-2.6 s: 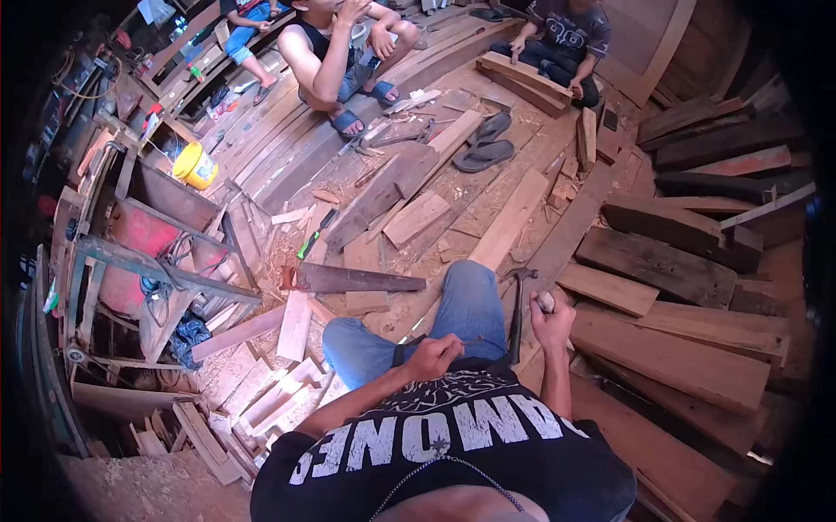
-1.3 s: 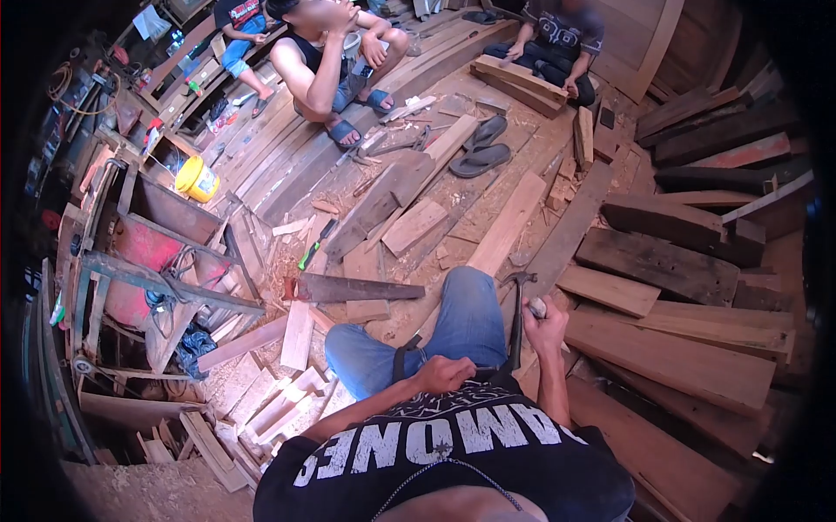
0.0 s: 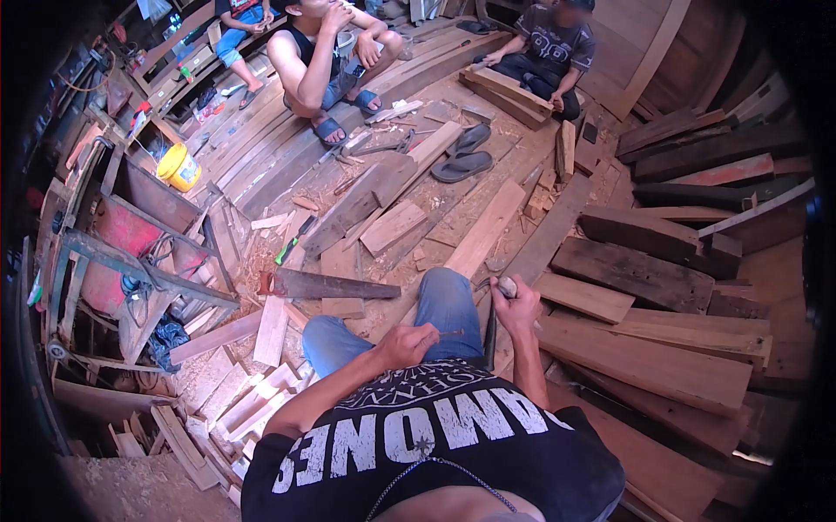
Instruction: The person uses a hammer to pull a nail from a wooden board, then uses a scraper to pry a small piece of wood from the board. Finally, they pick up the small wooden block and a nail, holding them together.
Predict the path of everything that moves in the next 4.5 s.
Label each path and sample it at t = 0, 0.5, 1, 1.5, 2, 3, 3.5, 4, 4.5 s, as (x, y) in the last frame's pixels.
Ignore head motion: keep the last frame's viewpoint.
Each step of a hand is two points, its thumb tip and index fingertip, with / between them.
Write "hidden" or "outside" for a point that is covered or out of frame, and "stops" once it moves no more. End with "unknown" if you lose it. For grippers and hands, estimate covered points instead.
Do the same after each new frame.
wooden-handled metal scraper: (507, 288) (498, 289) (499, 294) (515, 300) (527, 301) (496, 306) (484, 314) (446, 318) (419, 331)
long thin nail: (449, 333) (447, 331) (450, 331) (458, 333) (470, 334) (421, 306) (392, 322) (402, 318) (399, 333)
left hand: (434, 336)/(434, 338) (431, 335)/(430, 336) (434, 336)/(432, 338) (444, 336)/(440, 338) (455, 336)/(453, 340) (414, 315)/(419, 327) (389, 334)/(395, 345) (403, 327)/(405, 342) (403, 343)/(404, 347)
right hand: (494, 281)/(505, 288) (486, 283)/(498, 290) (487, 289)/(497, 291) (503, 291)/(512, 297) (516, 291)/(526, 301) (483, 300)/(495, 306) (469, 312)/(480, 313) (425, 314)/(440, 317) (395, 334)/(407, 327)

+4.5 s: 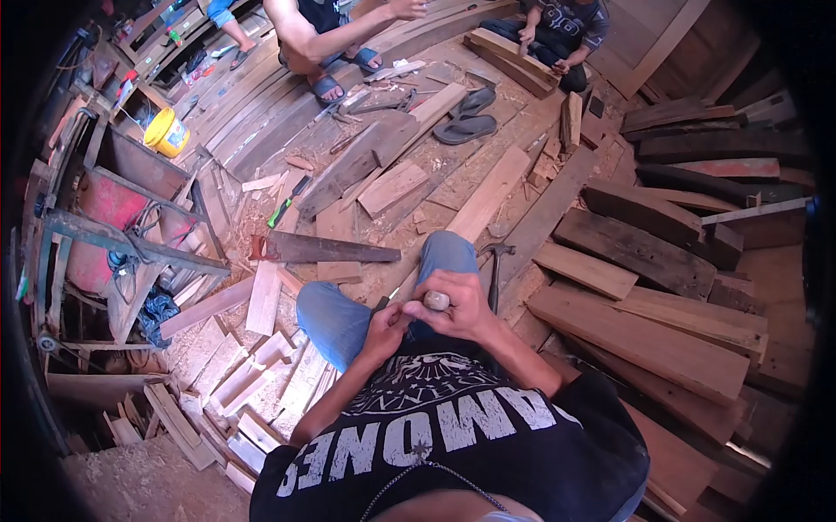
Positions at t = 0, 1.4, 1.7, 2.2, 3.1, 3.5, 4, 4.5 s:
wooden-handled metal scraper: (436, 301) (433, 304) (434, 306) (432, 311) (444, 308) (448, 312) (465, 311) (462, 305)
long thin nail: (406, 301) hidden hidden hidden (407, 303) (416, 309) (433, 296) (428, 290)
left hand: (411, 312)/(412, 317) (408, 313)/(412, 312) (411, 316)/(414, 316) (410, 318)/(414, 316) (407, 309)/(411, 320) (415, 314)/(418, 324) (428, 300)/(432, 312) (421, 294)/(418, 295)
right hand: (410, 305)/(424, 297) (408, 308)/(420, 300) (410, 311)/(422, 302) (409, 316)/(420, 307) (418, 311)/(430, 305) (424, 313)/(435, 309) (441, 311)/(450, 305) (439, 309)/(448, 300)

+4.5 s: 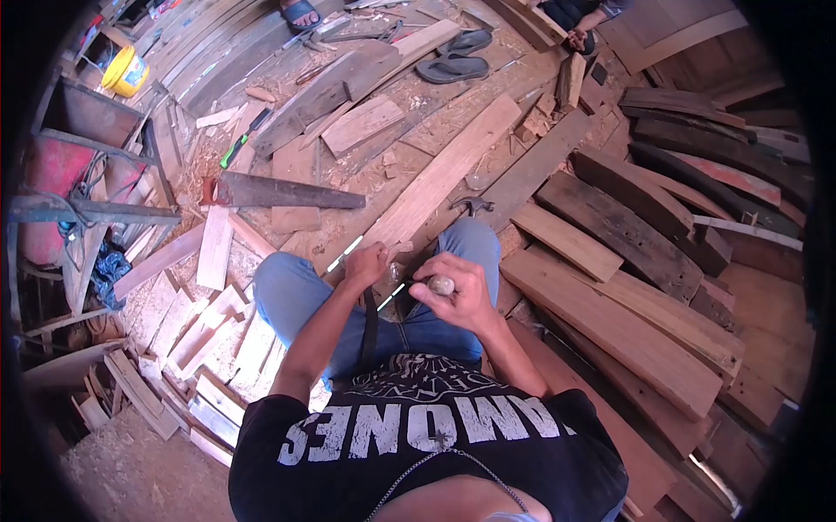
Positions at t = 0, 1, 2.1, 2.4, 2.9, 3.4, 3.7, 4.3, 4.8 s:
wooden-handled metal scraper: (439, 286) (407, 255) (396, 254) stops
long thin nail: (395, 247) (383, 253) (380, 256) (380, 257) (380, 256) (380, 249) (378, 252) (374, 259) (375, 258)
left hand: (386, 251)/(382, 252) (376, 261)/(372, 259) (372, 262)/(372, 260) (373, 262)/(372, 260) (370, 263)/(372, 259) (374, 245)/(374, 243) (363, 239)/(365, 235) (363, 256)/(363, 249) (361, 268)/(364, 261)
right hand: (411, 290)/(422, 277) (390, 251)/(401, 241) (383, 251)/(392, 242) (382, 251)/(391, 242) (380, 253)/(389, 244) (378, 254)/(388, 247) (377, 256)/(387, 248) (385, 259)/(390, 245) (386, 260)/(389, 247)

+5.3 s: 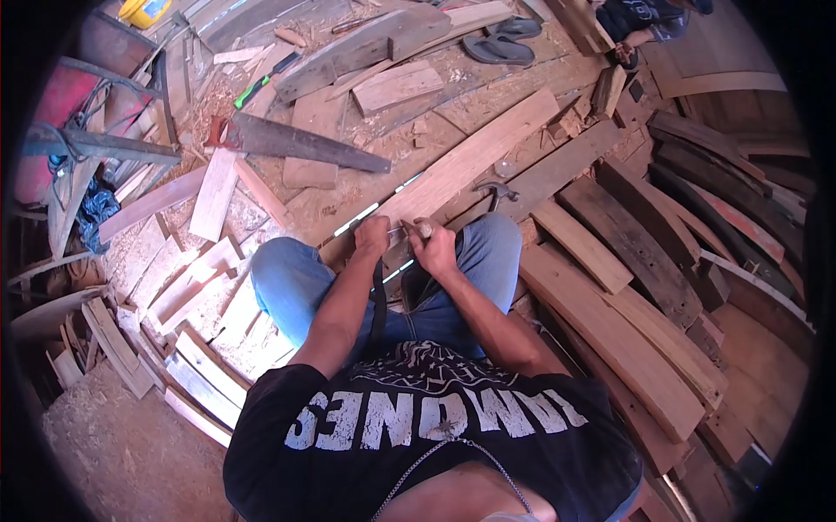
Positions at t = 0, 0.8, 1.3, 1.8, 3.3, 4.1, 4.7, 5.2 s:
wooden-handled metal scraper: (419, 231) (461, 220) (499, 180) (544, 203) (586, 272) (570, 277) (563, 278) (553, 273)
long thin nail: (396, 230) (413, 192) (430, 137) (475, 136) (602, 267) (586, 260) (574, 262) (537, 235)
left hand: (390, 236)/(387, 229) (408, 198)/(405, 188) (435, 147)/(419, 166) (470, 141)/(463, 155) (583, 294)/(600, 250) (534, 283)/(596, 250) (508, 287)/(586, 265) (483, 262)/(556, 230)
right hand: (413, 234)/(418, 222) (465, 211)/(465, 209) (548, 201)/(531, 198) (517, 242)/(506, 230) (565, 294)/(573, 277) (561, 295)/(590, 279) (555, 296)/(581, 281) (548, 290)/(568, 271)

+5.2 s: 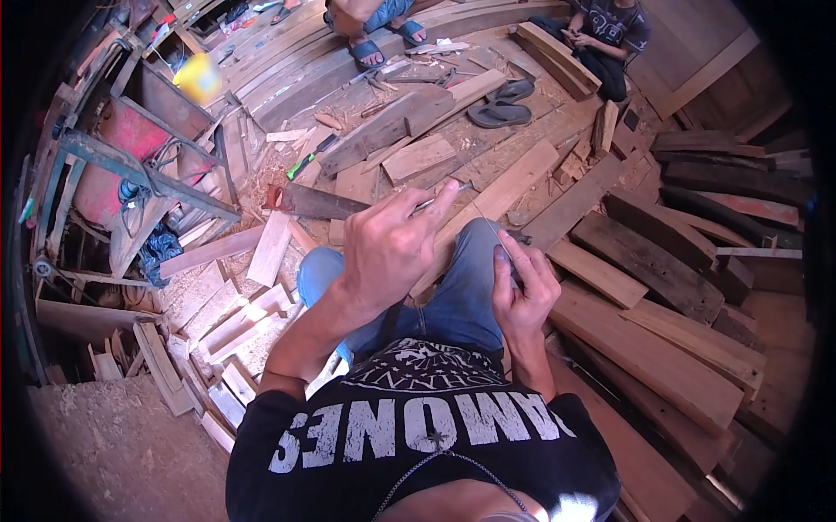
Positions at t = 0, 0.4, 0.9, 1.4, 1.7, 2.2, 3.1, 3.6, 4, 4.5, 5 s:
wooden-handled metal scraper: (498, 239) (491, 230) (476, 229) (457, 241) (446, 248) (445, 258) (426, 265) (421, 253) (436, 265) (442, 263) (434, 253)
long thin nail: (449, 193) (443, 191) (432, 202) (428, 240) (427, 251) (432, 265) hidden hidden hidden hidden hidden
left hand: (426, 217)/(454, 185) (435, 211)/(449, 183) (427, 212)/(435, 195) (424, 239)/(423, 236) (426, 255)/(426, 251) (430, 269)/(434, 265) (425, 268)/(428, 265) (414, 243)/(416, 240) (442, 263)/(432, 253) (451, 265)/(444, 254) (450, 252)/(437, 247)
right hand: (501, 256)/(505, 233) (496, 250)/(501, 232) (484, 246)/(494, 242) (472, 244)/(478, 247) (454, 240)/(458, 239) (449, 253)/(454, 250) (432, 262)/(437, 260) (438, 268)/(436, 268) (434, 269)/(435, 270) (436, 261)/(438, 262) (489, 220)/(500, 220)

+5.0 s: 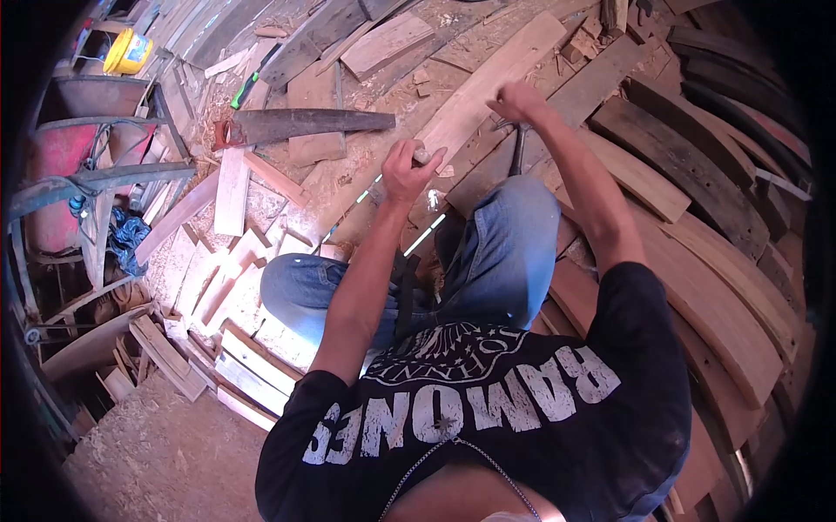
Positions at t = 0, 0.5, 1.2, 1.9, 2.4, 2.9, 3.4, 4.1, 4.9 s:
wooden-handled metal scraper: (419, 155) (421, 165) (417, 159) (438, 159) (434, 159) stops
claw hammer: (517, 147) (520, 147) (529, 146) (500, 161) (489, 163) (484, 164) (488, 159) (490, 157) (467, 162)
left hand: (442, 151)/(422, 147) (442, 158)/(435, 160) (437, 148)/(437, 153) (449, 144)/(443, 155) (449, 146)/(444, 152) (453, 144)/(444, 156) (454, 148)/(447, 152) (460, 140)/(451, 143) (454, 144)/(443, 151)
right hand: (490, 103)/(505, 103) (502, 171)/(523, 167) (519, 166)/(526, 169) (509, 179)/(524, 199) (500, 183)/(517, 196) (495, 186)/(515, 198) (499, 182)/(514, 195) (511, 180)/(519, 193) (486, 182)/(498, 199)

